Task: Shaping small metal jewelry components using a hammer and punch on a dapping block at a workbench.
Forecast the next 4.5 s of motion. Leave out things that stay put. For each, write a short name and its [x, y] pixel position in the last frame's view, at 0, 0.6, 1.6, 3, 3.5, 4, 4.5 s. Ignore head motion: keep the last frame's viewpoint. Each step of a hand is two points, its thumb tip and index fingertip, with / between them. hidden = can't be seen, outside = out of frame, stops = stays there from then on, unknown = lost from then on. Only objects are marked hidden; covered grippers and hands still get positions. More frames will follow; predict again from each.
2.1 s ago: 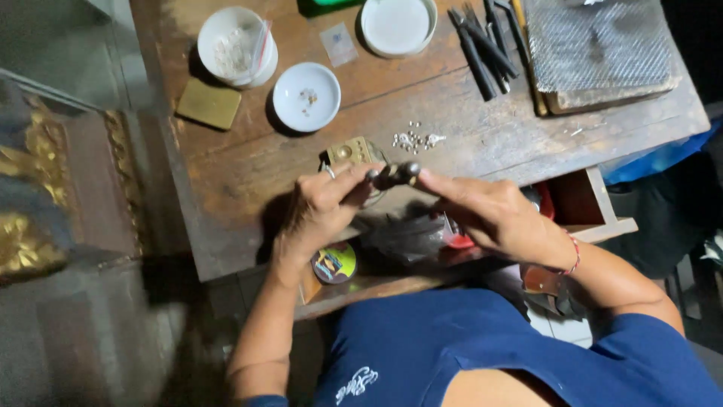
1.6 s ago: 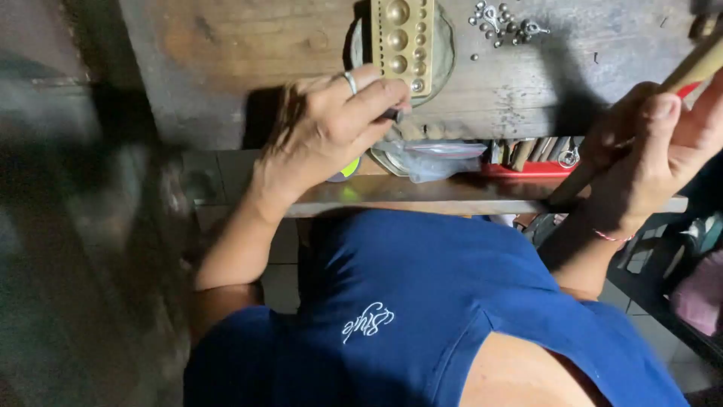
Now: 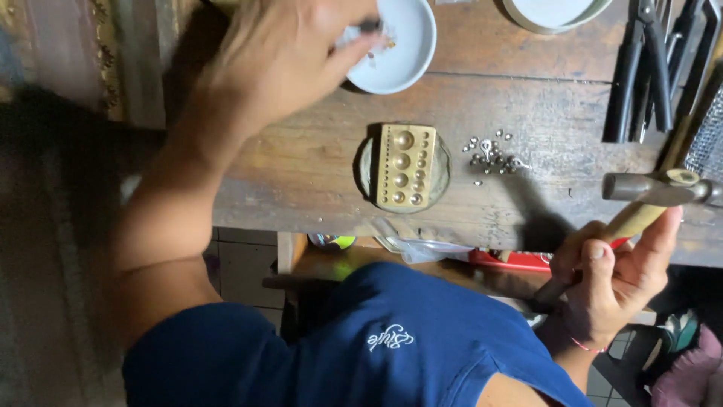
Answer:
ball-peen hammer with wooden handle: [644, 213] [640, 213] [592, 218] [464, 207] [440, 220] [457, 224] [472, 213]
steel dapping punch: hidden [354, 76] [386, 194] hidden hidden hidden hidden
right hand: [600, 241]/[677, 204] [608, 233]/[681, 187] [574, 236]/[631, 201] [500, 267]/[501, 231] [498, 273]/[487, 241] [488, 282]/[494, 238] [520, 258]/[506, 233]

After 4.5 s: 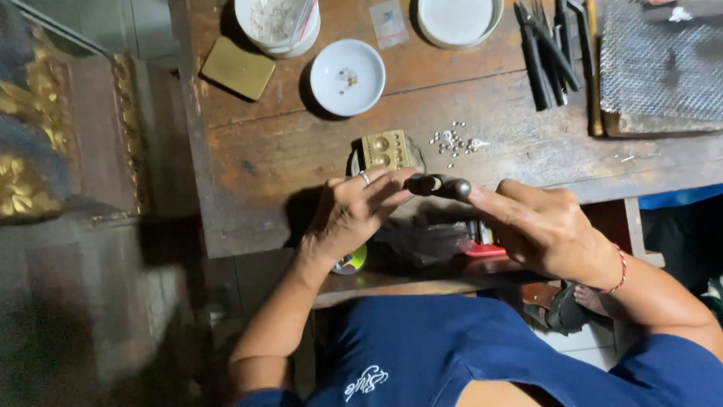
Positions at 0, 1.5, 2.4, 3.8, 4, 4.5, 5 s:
ball-peen hammer with wooden handle: [441, 187] [442, 185] [458, 183] [438, 197] [434, 191] stops
right hand: [495, 218]/[467, 189] [485, 202]/[467, 188] [507, 208]/[495, 202] [492, 214]/[475, 198] [490, 213]/[467, 196] [486, 212]/[464, 193] [482, 218]/[467, 196]

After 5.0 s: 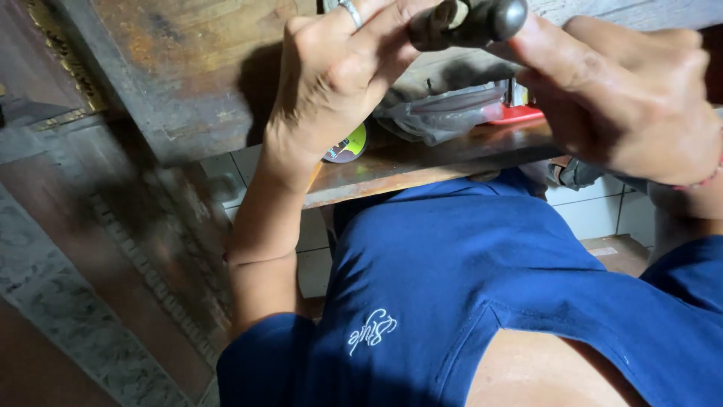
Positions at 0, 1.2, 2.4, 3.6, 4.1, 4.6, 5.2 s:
ball-peen hammer with wooden handle: [465, 23] [493, 10] [662, 17] [498, 15] [668, 16] [505, 10] [507, 6]
left hand: [418, 26]/outside [437, 15]/outside [432, 20]/outside [437, 31]/outside unknown
right hand: [541, 64]/[527, 24] [565, 58]/[556, 20] [649, 66]/[642, 65] [552, 59]/[552, 24] [631, 41]/[617, 49] [570, 47]/[568, 2] [583, 43]/[566, 2]

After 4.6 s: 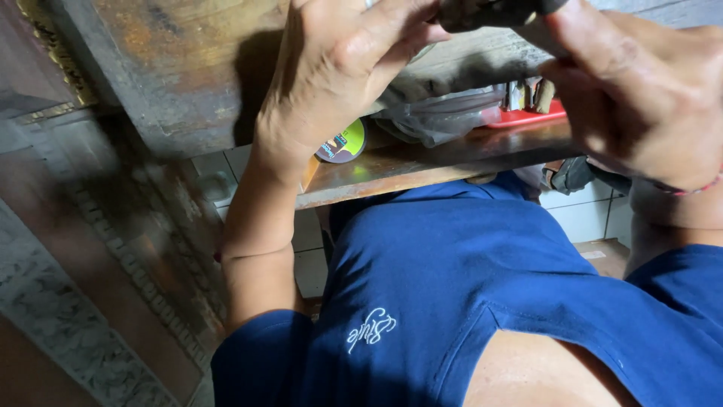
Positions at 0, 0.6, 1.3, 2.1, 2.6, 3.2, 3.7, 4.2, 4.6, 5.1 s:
ball-peen hammer with wooden handle: [503, 11] [505, 7] [516, 2] [544, 8] [497, 12] [491, 16] [591, 11] [487, 23] [502, 12] outside
left hand: [444, 19]/outside [448, 27]/outside [449, 20]/outside [446, 27]/outside [445, 24]/[436, 1] [434, 25]/outside [439, 15]/[417, 6] [434, 36]/outside [452, 37]/outside [451, 28]/outside
right hand: [565, 49]/[565, 4] [578, 46]/[562, 4] [564, 49]/[559, 10] [593, 57]/[610, 8] [583, 78]/[580, 72] [549, 62]/[547, 20] [602, 37]/[589, 20] [545, 65]/[539, 31] [581, 69]/[567, 63] [570, 61]/outside

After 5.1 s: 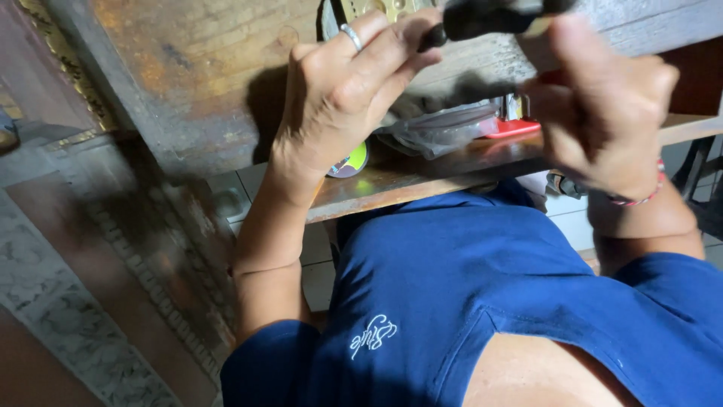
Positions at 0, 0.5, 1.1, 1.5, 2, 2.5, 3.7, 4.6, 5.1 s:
ball-peen hammer with wooden handle: [511, 19] [479, 39] outside outside [633, 58] [479, 39] [490, 59] [548, 39] [539, 38]
steel dapping punch: [432, 40] [432, 41] [432, 43] [426, 35] [415, 31] hidden hidden [411, 45] [407, 43]
left hand: [437, 50]/[434, 14] [442, 49]/[434, 5] [431, 34]/outside [433, 42]/outside [425, 46]/[405, 33] [429, 53]/[422, 20] [423, 61]/[434, 24] [426, 49]/[426, 19] [427, 44]/[423, 17]
right hand: [556, 73]/[563, 16] [527, 87]/[526, 44] outside outside [649, 130]/[632, 111] [536, 89]/[530, 29] [536, 96]/[527, 60] [534, 46]/[550, 56] [526, 52]/[546, 72]

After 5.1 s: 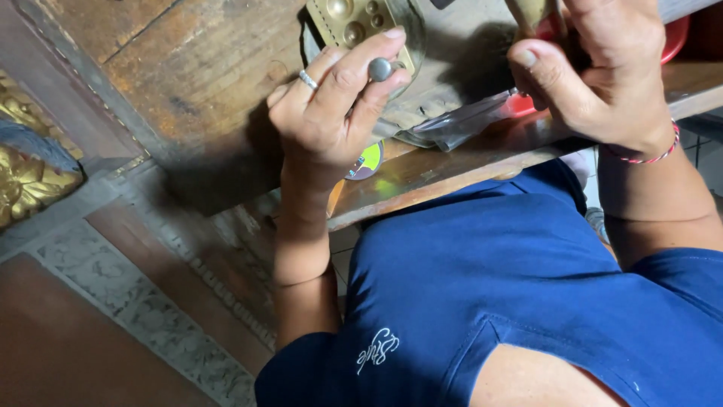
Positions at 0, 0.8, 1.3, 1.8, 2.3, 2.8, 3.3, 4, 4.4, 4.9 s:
ball-peen hammer with wooden handle: [537, 20] [540, 31] [579, 55] [450, 66] [432, 69] [448, 73] [468, 58] [477, 57] [478, 64] [518, 24]
steel dapping punch: [380, 70] [407, 58] [405, 53] hidden hidden hidden hidden [406, 65] [395, 72] [407, 50]
left hand: [401, 67]/[391, 42] [416, 65]/[403, 42] [410, 60]/[396, 34] [398, 77]/[407, 43] [392, 84]/[394, 46] [393, 84]/[401, 49] [404, 74]/[410, 47] [406, 79]/[404, 38] [392, 92]/[401, 48] [411, 75]/[397, 24]
right hand: [522, 41]/[551, 55] [525, 40]/[551, 50] [588, 89]/[592, 54] [534, 98]/[503, 67] [525, 106]/[500, 69] [527, 103]/[500, 76] [542, 103]/[518, 69] [544, 90]/[517, 62] [532, 111]/[503, 77] [541, 121]/[524, 51]

